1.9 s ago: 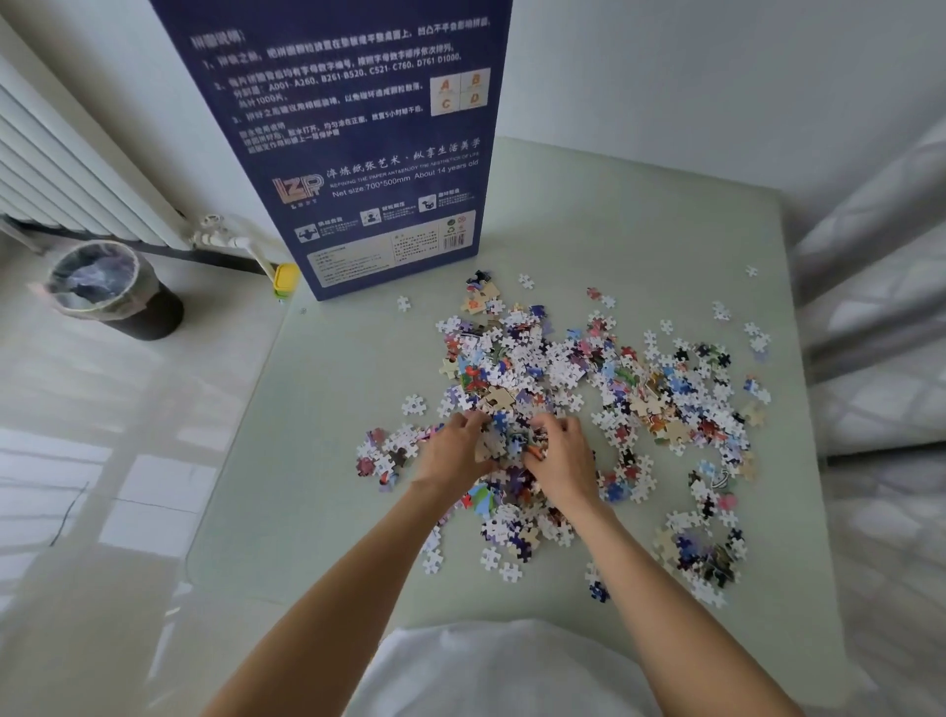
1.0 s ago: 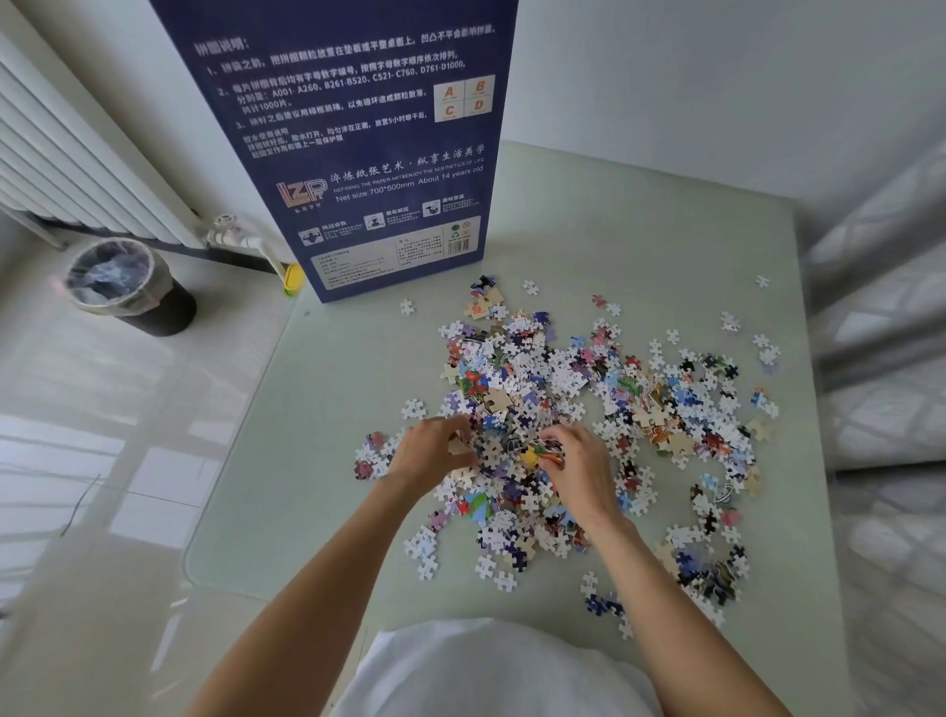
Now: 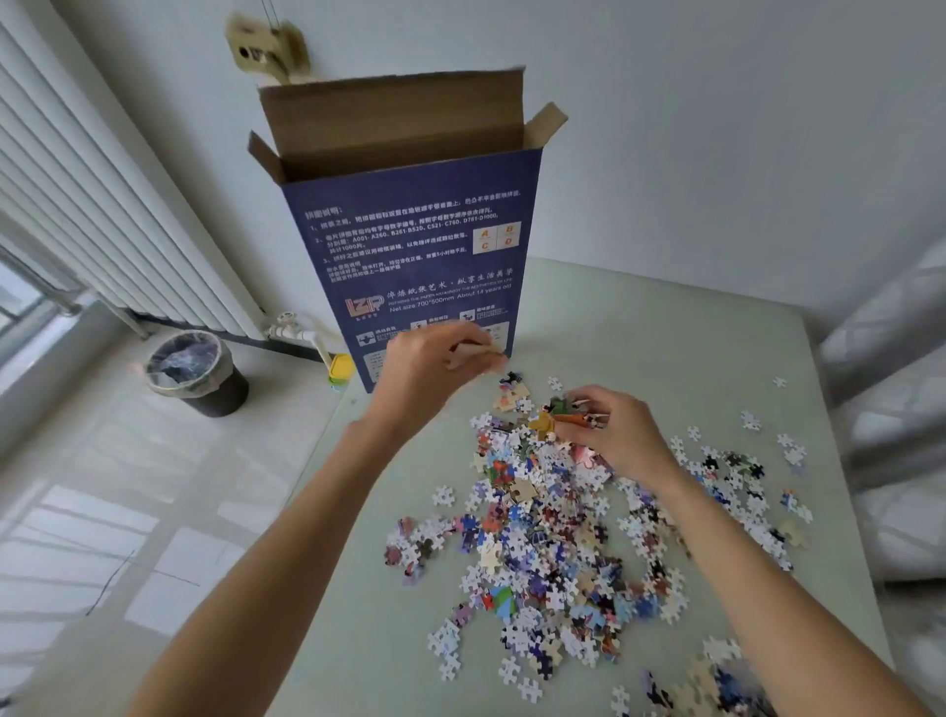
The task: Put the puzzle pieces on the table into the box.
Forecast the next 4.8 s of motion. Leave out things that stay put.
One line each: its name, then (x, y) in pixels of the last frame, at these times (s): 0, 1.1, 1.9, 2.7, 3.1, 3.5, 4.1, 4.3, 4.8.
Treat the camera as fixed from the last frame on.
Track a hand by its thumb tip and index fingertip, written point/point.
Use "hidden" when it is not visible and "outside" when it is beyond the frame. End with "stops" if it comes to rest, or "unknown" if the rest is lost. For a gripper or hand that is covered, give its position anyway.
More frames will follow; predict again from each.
handful of puzzle pieces: (473, 350) (369, 170) hidden hidden hidden hidden hidden hidden hidden
handful of puzzle pieces: (568, 415) (429, 148) hidden hidden hidden hidden hidden hidden hidden
handful of puzzle pieces: hidden hidden hidden hidden hidden hidden (507, 487) (519, 503) (529, 494)
handful of puzzle pieces: hidden hidden hidden hidden hidden hidden (534, 483) (550, 502) (565, 498)
left hand: (498, 360)/(490, 346) (392, 168)/(401, 165) (388, 170)/(397, 161) (384, 194)/(384, 165) (422, 328)/(424, 306) (462, 419)/(443, 385) (527, 516)/(504, 437) (531, 532)/(515, 453) (541, 513)/(524, 465)
right hand: (554, 432)/(557, 398) (429, 149)/(418, 133) (398, 126)/(403, 135) (474, 198)/(464, 172) (527, 394)/(510, 380) (535, 410)/(532, 374) (524, 492)/(524, 464) (542, 525)/(543, 469) (547, 521)/(573, 464)

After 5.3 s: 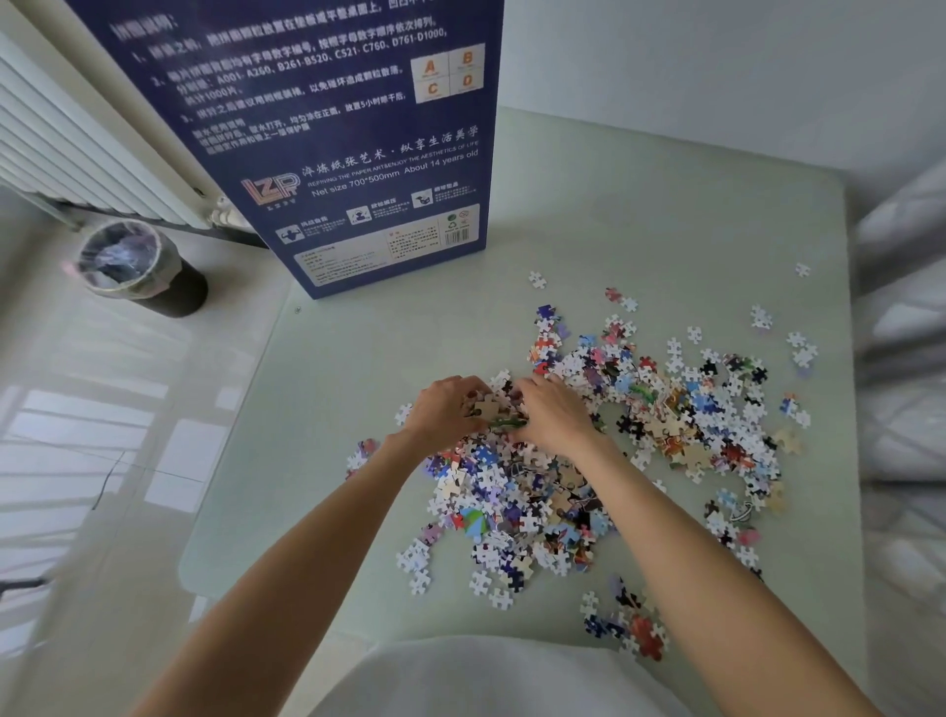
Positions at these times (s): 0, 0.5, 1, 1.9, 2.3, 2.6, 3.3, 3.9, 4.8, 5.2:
handful of puzzle pieces: (480, 407) (458, 403) (439, 370) outside hidden hidden hidden hidden hidden hidden
handful of puzzle pieces: (511, 412) (509, 412) (532, 397) outside outside outside hidden hidden hidden hidden
left hand: (485, 421)/(487, 389) (463, 416)/(468, 392) (445, 379)/(449, 352) outside outside outside outside (407, 467)/(358, 402) (471, 473)/(462, 421) (441, 448)/(444, 427)
right hand: (501, 436)/(513, 381) (501, 418)/(501, 387) (521, 404)/(520, 379) outside outside outside outside (499, 464)/(536, 394) (513, 469)/(540, 417) (505, 465)/(526, 415)

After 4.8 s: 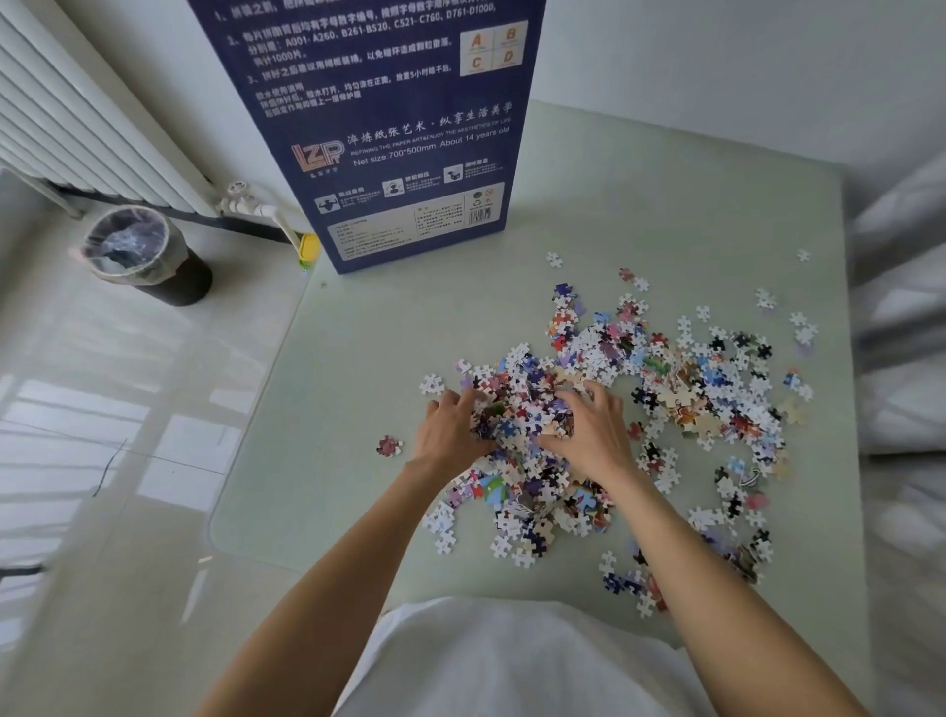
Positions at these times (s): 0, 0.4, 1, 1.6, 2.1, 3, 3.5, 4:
handful of puzzle pieces: (485, 418) (472, 412) (447, 411) (438, 243) outside hidden hidden hidden
handful of puzzle pieces: (553, 415) (545, 413) (567, 398) (579, 225) outside outside hidden hidden
left hand: (494, 438)/(484, 390) (466, 414)/(468, 396) (447, 416)/(450, 403) (452, 252)/(452, 222) outside outside outside (450, 196)/(455, 182)
right hand: (534, 435)/(558, 388) (527, 431)/(545, 385) (559, 408)/(568, 378) (549, 249)/(553, 205) outside outside outside (542, 280)/(527, 259)

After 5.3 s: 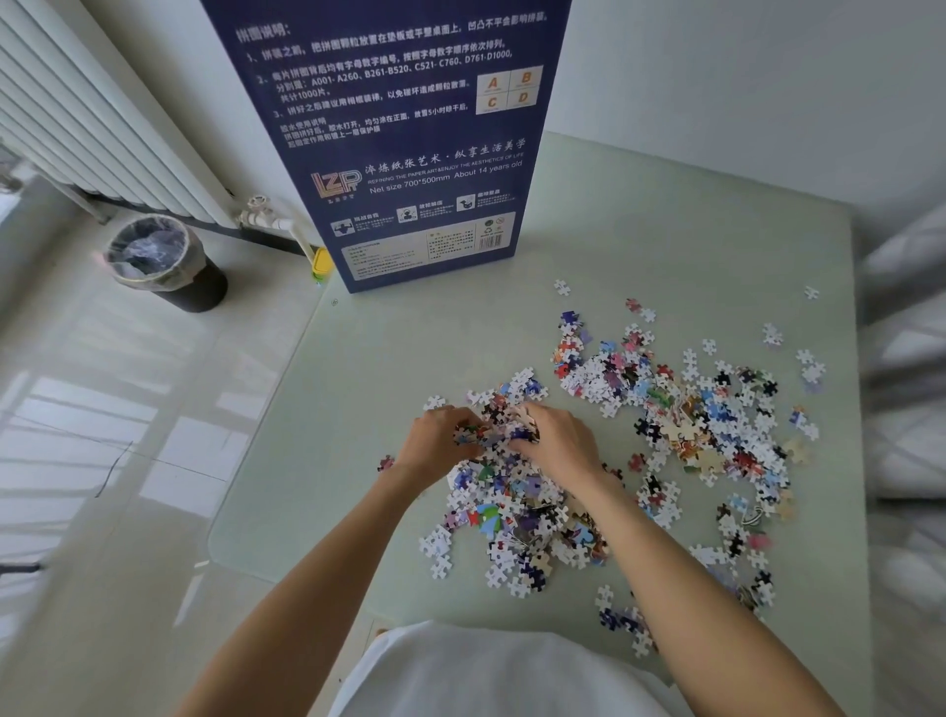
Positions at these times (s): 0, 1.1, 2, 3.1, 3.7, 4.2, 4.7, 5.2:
handful of puzzle pieces: (470, 433) outside hidden hidden hidden hidden hidden hidden
handful of puzzle pieces: (520, 430) (591, 180) outside hidden hidden hidden hidden hidden
handful of puzzle pieces: hidden hidden hidden hidden (594, 488) (547, 460) (565, 451) (573, 452)
left hand: (482, 446)/(481, 425) outside outside (415, 125)/(424, 119) (513, 491)/(490, 402) (513, 482)/(499, 433) (531, 494)/(510, 428) (510, 469)/(495, 432)
right hand: (508, 437)/(521, 400) (569, 197)/(598, 141) outside (514, 183)/(512, 168) (563, 510)/(616, 465) (532, 471)/(556, 438) (556, 458)/(577, 430) (558, 452)/(573, 432)

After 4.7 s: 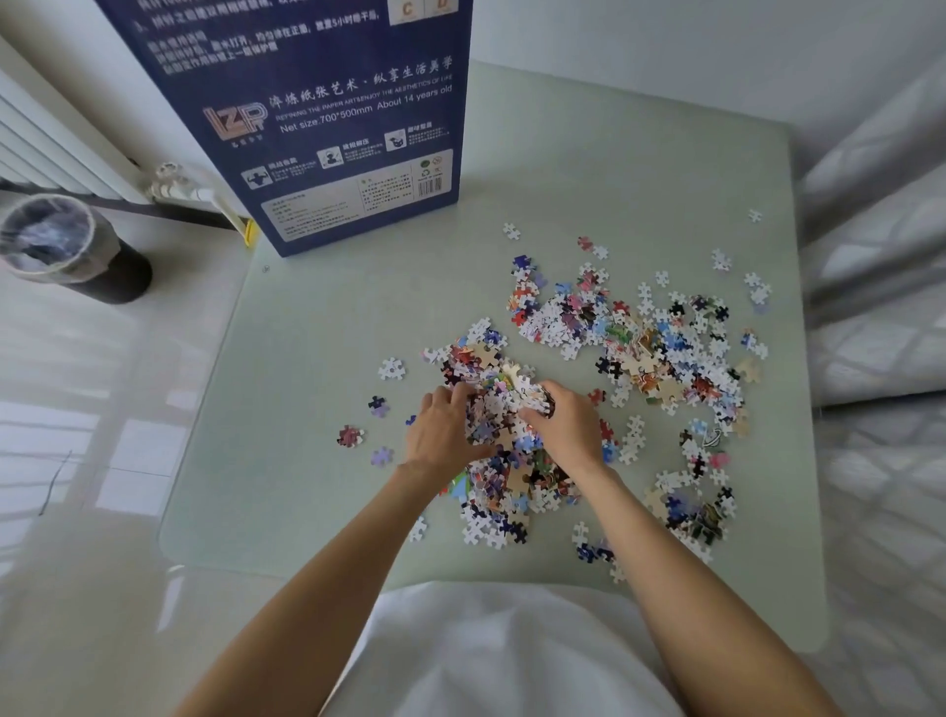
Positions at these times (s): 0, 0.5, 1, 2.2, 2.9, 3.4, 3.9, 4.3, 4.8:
handful of puzzle pieces: (477, 418) (462, 411) (421, 396) outside hidden hidden hidden hidden hidden
handful of puzzle pieces: (529, 398) (538, 398) (534, 380) outside outside hidden hidden hidden hidden
left hand: (499, 445)/(472, 382) (475, 423)/(457, 388) (433, 399)/(423, 390) outside outside outside outside (327, 268)/(328, 238) (324, 347)/(279, 311)
right hand: (521, 406)/(540, 376) (523, 400)/(536, 378) (520, 382)/(521, 358) outside outside outside outside (443, 276)/(425, 255) (453, 379)/(464, 331)

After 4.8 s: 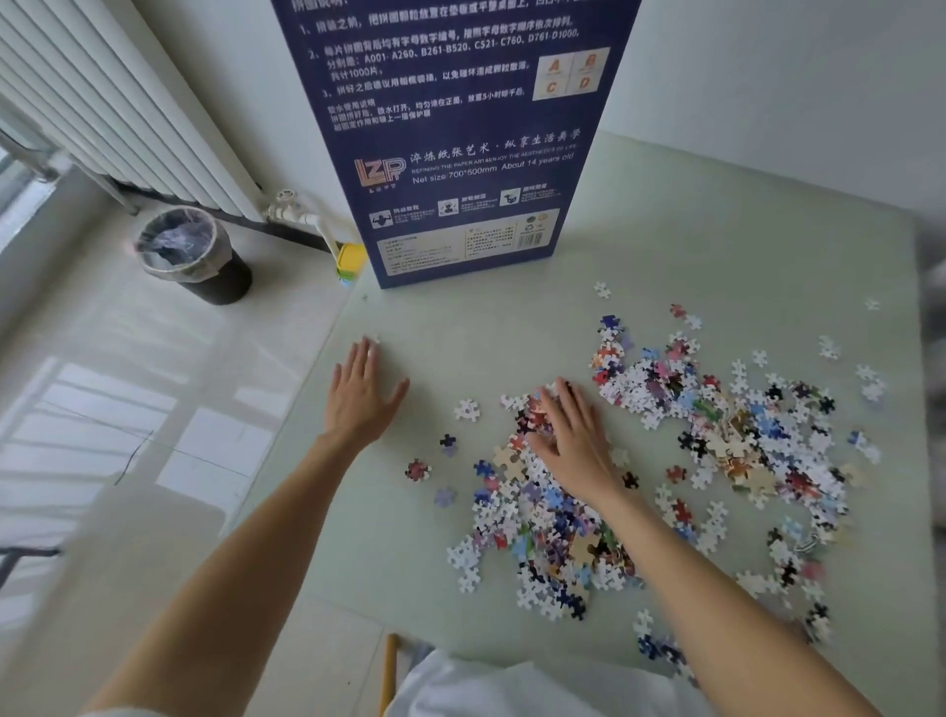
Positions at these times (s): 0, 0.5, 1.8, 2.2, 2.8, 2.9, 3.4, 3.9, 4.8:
handful of puzzle pieces: hidden hidden hidden hidden (509, 444) (526, 432) (542, 413) (515, 405) (515, 374)
handful of puzzle pieces: hidden hidden hidden hidden (580, 440) (582, 432) (581, 419) (586, 415) (604, 402)
pile of loose puzzle pieces: (643, 476) (650, 480) (667, 475) (663, 446) (671, 427) stops
left hand: (406, 377)/(371, 337) (522, 499)/(502, 425) (522, 558)/(514, 490) (524, 465)/(529, 433) (531, 481)/(486, 402) (552, 464)/(503, 380) (550, 429)/(539, 385) (521, 412)/(518, 393) (529, 382)/(530, 362)
right hand: (526, 429)/(543, 382) (616, 514)/(635, 468) (542, 595)/(517, 556) (583, 477)/(568, 457) (568, 458)/(590, 415) (565, 450)/(589, 412) (565, 431)/(590, 399) (582, 428)/(588, 392) (593, 406)/(594, 384)

